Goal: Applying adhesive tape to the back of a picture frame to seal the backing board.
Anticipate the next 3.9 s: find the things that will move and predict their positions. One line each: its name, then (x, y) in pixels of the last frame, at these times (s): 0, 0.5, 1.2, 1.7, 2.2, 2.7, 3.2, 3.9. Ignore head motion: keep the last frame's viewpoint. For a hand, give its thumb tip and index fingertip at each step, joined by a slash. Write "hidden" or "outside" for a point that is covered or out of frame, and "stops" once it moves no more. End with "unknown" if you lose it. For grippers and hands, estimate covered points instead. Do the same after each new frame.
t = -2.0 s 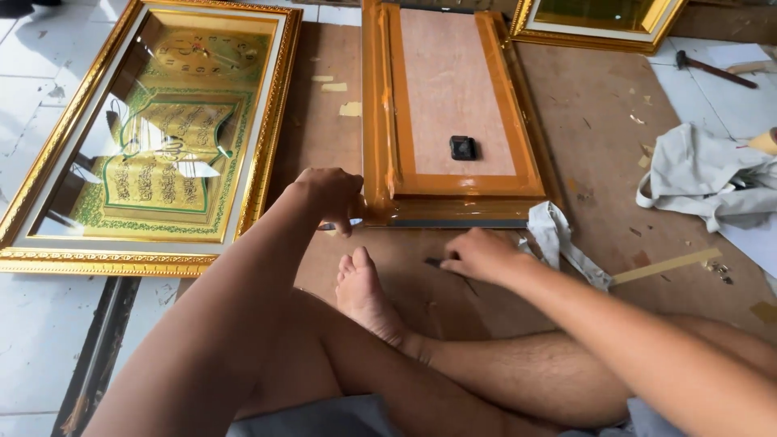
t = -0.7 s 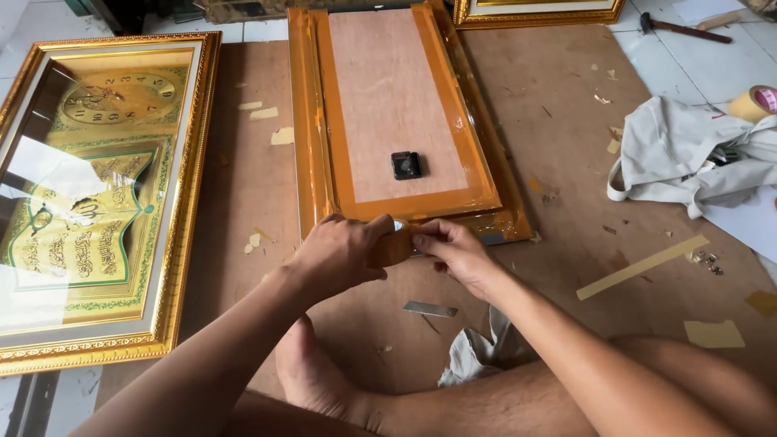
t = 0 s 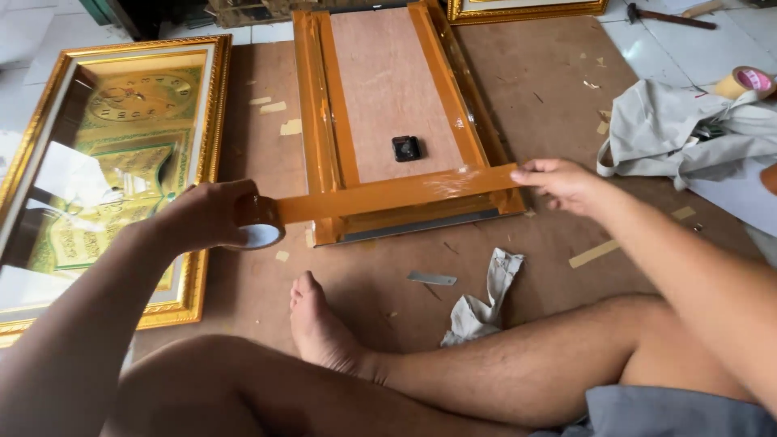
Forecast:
brown packing tape roll: (257, 225) (280, 221) (294, 228) stops
left hand: (239, 238)/(252, 209) (290, 236)/(281, 200) (306, 239)/(303, 209) (307, 241)/(306, 211) (307, 242)/(304, 212) stops
right hand: (514, 176)/(520, 177) (515, 183)/(523, 174) (521, 202)/(523, 202) (523, 203)/(524, 203) (524, 204)/(526, 203) (524, 203)/(525, 203) (525, 204)/(526, 204) (539, 187)/(539, 187)

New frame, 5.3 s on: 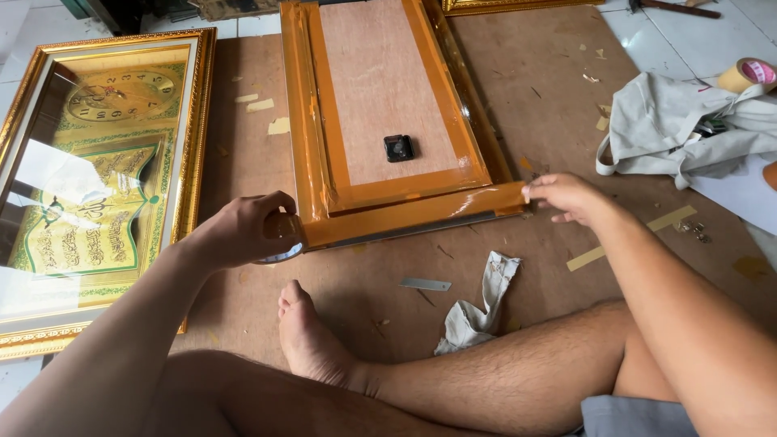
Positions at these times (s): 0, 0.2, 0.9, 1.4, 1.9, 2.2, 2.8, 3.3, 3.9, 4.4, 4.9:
right hand: (527, 191)/(528, 190) (532, 187)/(533, 187) (521, 201)/(531, 202) (522, 200)/(531, 201) (523, 202)/(529, 204) (535, 188)/(534, 190) (520, 204)/(529, 185) (519, 203)/(527, 186) (526, 195)/(533, 179) (519, 206)/(525, 187) (519, 206)/(525, 188)

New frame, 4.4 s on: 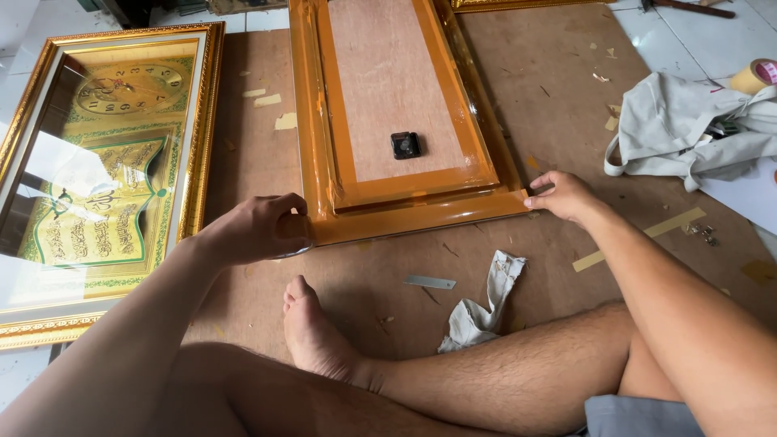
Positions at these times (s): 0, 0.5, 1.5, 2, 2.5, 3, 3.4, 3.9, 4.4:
right hand: (526, 205)/(533, 186) (526, 205)/(532, 187) (538, 172)/(549, 164) (551, 145)/(557, 137) (545, 157)/(549, 150) (530, 195)/(539, 197) (523, 193)/(537, 198) (529, 198)/(530, 203) (483, 263)/(524, 263)

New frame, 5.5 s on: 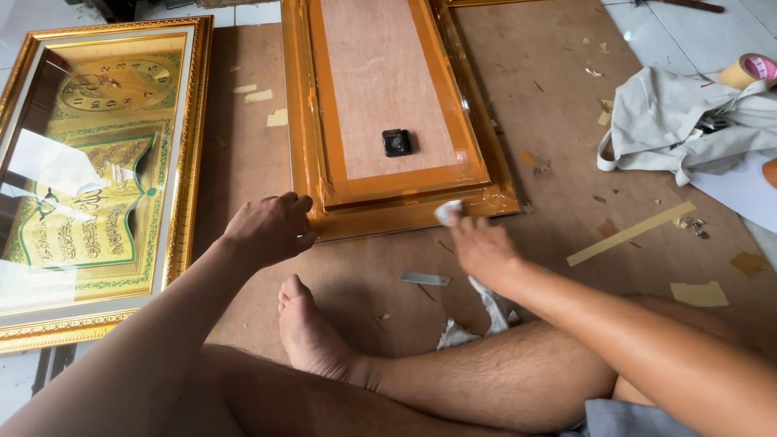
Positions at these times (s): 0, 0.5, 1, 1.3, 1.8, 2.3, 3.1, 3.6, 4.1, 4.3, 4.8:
brown packing tape roll: (289, 228) (285, 229) (277, 240) (294, 244) stops
small white rag: (483, 291) (498, 289) (510, 277) (506, 275) (503, 284) (504, 283) (507, 276) (512, 286) (512, 279) (514, 280) (505, 288)
left hand: (313, 236)/(298, 220) (310, 233)/(296, 215) (301, 216)/(287, 207) (326, 226)/(314, 215) (318, 232)/(297, 230) (317, 229)/(291, 235) stops
right hand: (468, 241)/(456, 214) (481, 232)/(475, 199) (510, 227)/(504, 190) (510, 224)/(513, 182) (497, 232)/(494, 199) (494, 224)/(494, 197) (523, 208)/(526, 202) (503, 222)/(503, 197) (490, 220)/(502, 193) (491, 223)/(507, 192) (493, 250)/(486, 203)

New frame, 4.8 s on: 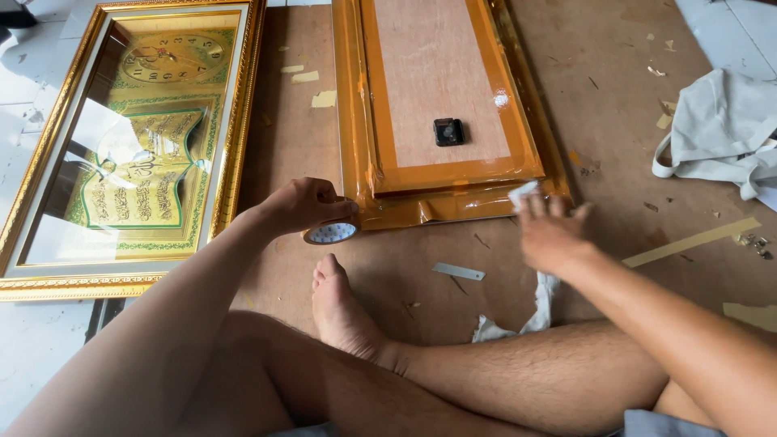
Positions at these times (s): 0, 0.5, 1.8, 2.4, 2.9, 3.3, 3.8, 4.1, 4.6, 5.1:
brown packing tape roll: (330, 227) (327, 227) (316, 225) (315, 223) (306, 211) (307, 218) stops
left hand: (355, 211)/(332, 217) (351, 208)/(328, 225) (334, 217)/(323, 197) (336, 213)/(331, 205) (328, 192)/(329, 190) (329, 208)/(329, 200) (331, 210)/(328, 205) stops
right hand: (530, 248)/(526, 201) (521, 238)/(509, 210) (546, 232)/(531, 204) (541, 228)/(528, 202) (540, 227)/(527, 203) (539, 245)/(527, 203) stops

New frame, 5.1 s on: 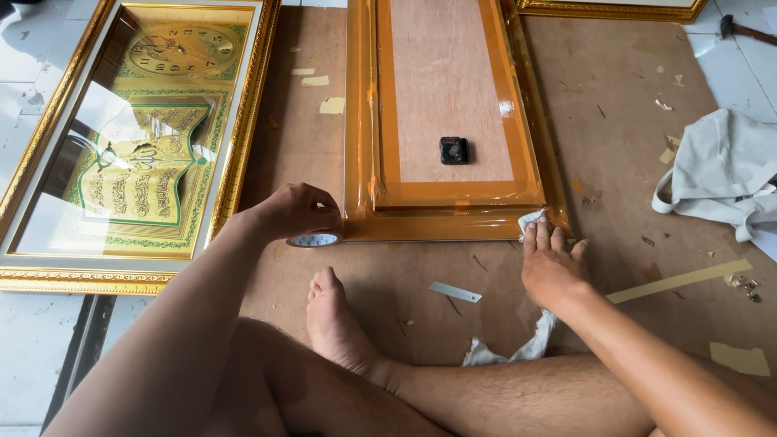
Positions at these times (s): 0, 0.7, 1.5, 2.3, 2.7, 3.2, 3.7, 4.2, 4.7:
small white rag: (545, 319) (441, 278) (544, 282) (506, 288) (479, 290) (348, 243) (348, 249) (436, 291) (485, 278)
right hand: (540, 273)/(532, 227) (352, 276)/(353, 238) (499, 261)/(490, 233) (533, 243)/(521, 229) (470, 272)/(478, 227) (356, 245)/(346, 229) (354, 245)/(350, 248) (354, 244)/(347, 241) (513, 255)/(508, 234)

